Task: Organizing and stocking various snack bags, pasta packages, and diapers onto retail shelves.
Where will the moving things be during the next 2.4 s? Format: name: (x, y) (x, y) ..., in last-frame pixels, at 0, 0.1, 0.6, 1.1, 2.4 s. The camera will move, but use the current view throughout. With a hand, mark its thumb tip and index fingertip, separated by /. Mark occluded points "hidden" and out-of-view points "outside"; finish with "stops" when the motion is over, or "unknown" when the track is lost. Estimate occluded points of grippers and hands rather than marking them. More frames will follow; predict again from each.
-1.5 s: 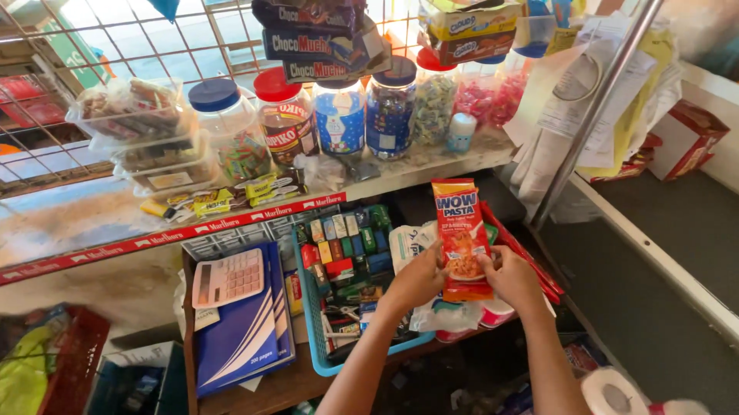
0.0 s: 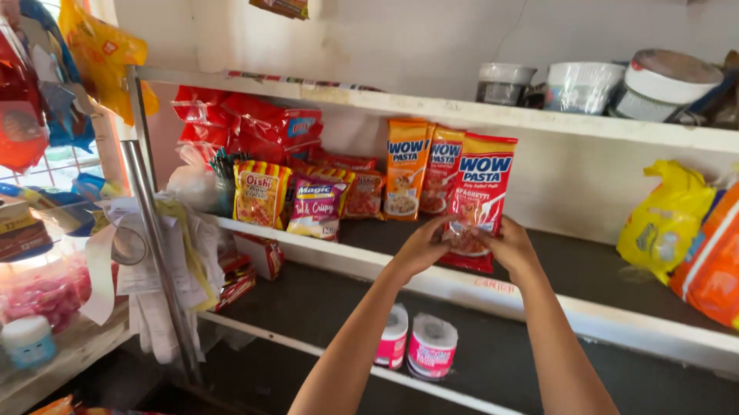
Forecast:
red Wow Pasta spaghetti packet: (478, 202) (468, 195) (447, 175) (446, 172) (435, 174)
left hand: (448, 247)/(459, 219) (445, 243)/(459, 219) (441, 240)/(432, 227) (443, 233)/(434, 222) (291, 353)/(295, 340)
right hand: (478, 228)/(488, 214) (470, 227)/(471, 218) (444, 201)/(444, 193) (448, 199)/(454, 191) (279, 344)/(269, 336)

